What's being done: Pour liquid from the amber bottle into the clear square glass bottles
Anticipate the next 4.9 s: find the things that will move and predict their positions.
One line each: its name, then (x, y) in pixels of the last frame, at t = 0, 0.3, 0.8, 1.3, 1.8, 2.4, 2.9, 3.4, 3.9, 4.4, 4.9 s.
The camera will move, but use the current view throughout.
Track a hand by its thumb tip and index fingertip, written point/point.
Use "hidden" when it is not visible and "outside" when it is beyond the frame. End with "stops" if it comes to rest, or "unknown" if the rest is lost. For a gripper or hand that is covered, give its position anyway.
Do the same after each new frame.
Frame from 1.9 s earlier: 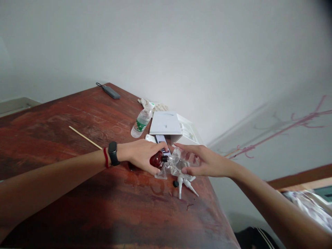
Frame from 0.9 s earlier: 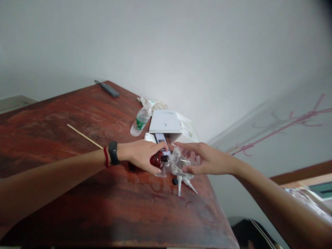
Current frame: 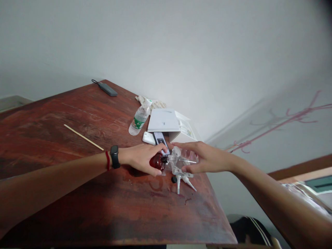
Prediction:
clear square glass bottle: (185, 158) (185, 158) (184, 157) (183, 156) (183, 155) (183, 155) (182, 154) (181, 154) stops

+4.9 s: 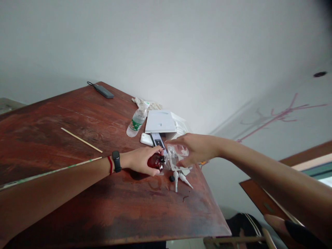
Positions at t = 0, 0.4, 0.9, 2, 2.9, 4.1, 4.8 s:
clear square glass bottle: (177, 152) (177, 153) (176, 152) (174, 152) (172, 152) (178, 157) (150, 192)
right hand: (179, 167)/(166, 151) (179, 166)/(166, 151) (179, 166)/(165, 151) (178, 167)/(165, 150) (178, 168)/(165, 152) (175, 168)/(169, 144) (151, 211)/(157, 181)

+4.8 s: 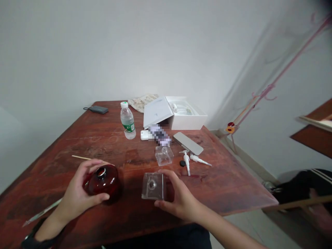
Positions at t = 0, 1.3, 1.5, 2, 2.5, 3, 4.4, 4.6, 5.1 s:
clear square glass bottle: (154, 186) (138, 160) stops
right hand: (156, 204)/(158, 173) (140, 171)/(143, 144) (142, 170)/(141, 146) (169, 131)/(166, 129) (162, 132)/(158, 131) (164, 135)/(162, 127) (164, 136)/(161, 131) stops

